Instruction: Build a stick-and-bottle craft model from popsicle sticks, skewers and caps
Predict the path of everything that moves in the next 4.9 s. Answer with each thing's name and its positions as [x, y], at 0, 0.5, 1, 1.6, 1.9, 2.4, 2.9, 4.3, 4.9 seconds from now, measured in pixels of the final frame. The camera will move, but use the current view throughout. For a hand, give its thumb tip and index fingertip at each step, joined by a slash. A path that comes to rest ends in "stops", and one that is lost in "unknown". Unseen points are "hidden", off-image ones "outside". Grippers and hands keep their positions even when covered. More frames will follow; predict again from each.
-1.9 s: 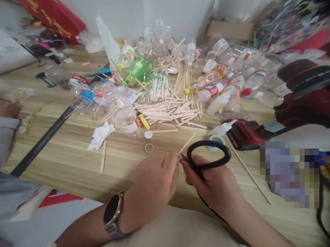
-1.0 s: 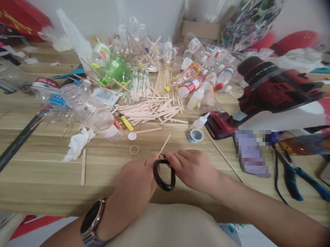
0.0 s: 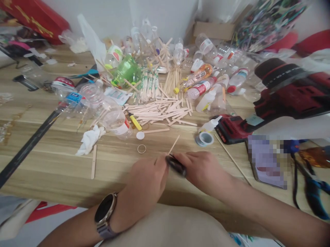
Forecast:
black scissors: [178, 165] [186, 172] [186, 171] [177, 165] [185, 166] [175, 164] [174, 162] [188, 166] [186, 165]
wooden popsicle stick: [169, 155] [167, 154] [167, 152] [167, 154] [167, 152] [167, 153] [167, 150] [164, 149] [166, 150]
left hand: [163, 164]/[166, 166] [160, 163]/[164, 164] [158, 160]/[166, 155] [161, 164]/[165, 161] [159, 161]/[164, 158] [161, 159]/[164, 159] [160, 159]/[166, 152] [163, 151]/[168, 147] [164, 153]/[168, 158]
right hand: [176, 159]/[173, 163] [169, 158]/[170, 168] [166, 155]/[171, 172] [178, 156]/[178, 164] [173, 156]/[177, 167] [174, 157]/[177, 164] [178, 154]/[177, 162] [176, 156]/[179, 166] [175, 155]/[179, 164]

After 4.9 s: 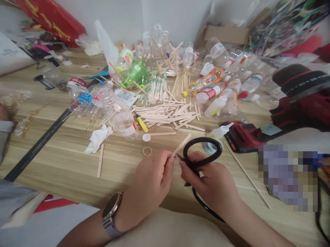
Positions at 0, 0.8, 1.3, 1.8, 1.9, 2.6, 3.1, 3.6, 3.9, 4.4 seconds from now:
black scissors: [194, 173] [195, 171] [197, 179] [185, 167] [197, 166] [193, 161] [196, 172] [190, 159] [182, 164] [184, 164]
wooden popsicle stick: [173, 155] [174, 157] [179, 155] [177, 151] [177, 150] [173, 156] [175, 148] [173, 152] stops
left hand: [172, 159]/[174, 164] [173, 161]/[174, 164] [173, 164]/[177, 160] [171, 158]/[175, 159] [171, 156]/[174, 151] [173, 159]/[171, 160] [167, 156]/[175, 163] [172, 155]/[167, 171] [170, 159]/[169, 173] [168, 160]/[170, 173]
right hand: [183, 161]/[186, 171] [185, 162]/[185, 167] [180, 161]/[187, 171] [187, 158]/[187, 165] [182, 153]/[187, 163] [180, 153]/[186, 161] [177, 153]/[179, 159] [181, 155]/[184, 163] [183, 158]/[182, 164] [182, 159]/[180, 164]

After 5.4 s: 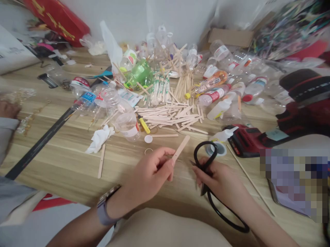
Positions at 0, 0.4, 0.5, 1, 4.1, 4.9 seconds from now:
black scissors: [206, 180] [204, 180] [203, 180] [199, 174] stops
wooden popsicle stick: [175, 158] [182, 170] [181, 176] [168, 177] [204, 168] [227, 162]
left hand: [174, 160]/[177, 161] [180, 172]/[174, 180] [178, 175]/[172, 184] [161, 177]/[158, 184] [199, 101]/[199, 101] unknown
right hand: [193, 166]/[200, 180] [194, 169]/[198, 174] [193, 169]/[197, 172] [176, 179]/[173, 178] [201, 171]/[195, 168] [224, 161]/[216, 158]

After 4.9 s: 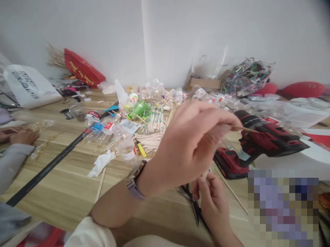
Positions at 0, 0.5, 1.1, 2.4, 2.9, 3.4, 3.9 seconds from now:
wooden popsicle stick: [203, 178] [192, 177] [181, 176] [179, 178] [178, 179] [178, 177] [181, 177]
thin bamboo skewer: [232, 127] [175, 185] [151, 209] [151, 205] [151, 207] [146, 209] [139, 181]
left hand: [233, 128]/[244, 132] [211, 185]/[218, 195] [175, 179]/[180, 189] [176, 180]/[177, 192] [174, 183]/[174, 196] [175, 179]/[176, 194] [162, 174]/[163, 173]

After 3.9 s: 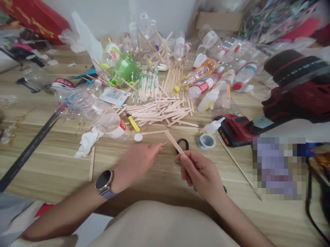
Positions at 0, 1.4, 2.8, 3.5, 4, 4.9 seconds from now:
black scissors: [191, 167] [195, 169] [190, 176] [190, 175] [186, 164] [179, 164]
wooden popsicle stick: [181, 152] [161, 155] [169, 161] [173, 161] [173, 159] [169, 155]
left hand: [159, 149]/[160, 147] [160, 154]/[160, 164] [167, 162]/[170, 167] [169, 166]/[170, 166] [167, 166]/[167, 172] unknown
right hand: [180, 154]/[176, 163] [191, 169]/[198, 172] [179, 171]/[182, 181] [179, 169]/[181, 179] [181, 164]/[178, 166] [178, 156]/[172, 156]

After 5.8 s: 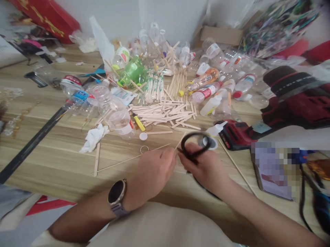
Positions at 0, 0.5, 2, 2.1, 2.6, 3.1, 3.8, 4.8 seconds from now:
black scissors: [194, 159] [183, 164] [194, 159] [193, 160] [195, 166] [193, 164] [181, 158] [198, 164]
wooden popsicle stick: [175, 150] [175, 149] [175, 149] [175, 150] [177, 151] [175, 149] hidden [169, 142]
right hand: [180, 152]/[180, 158] [182, 152]/[178, 155] [181, 154]/[181, 157] [182, 155]/[180, 156] [182, 153]/[181, 159] [179, 152]/[181, 161] [181, 153]/[178, 156] [182, 159]/[182, 162]

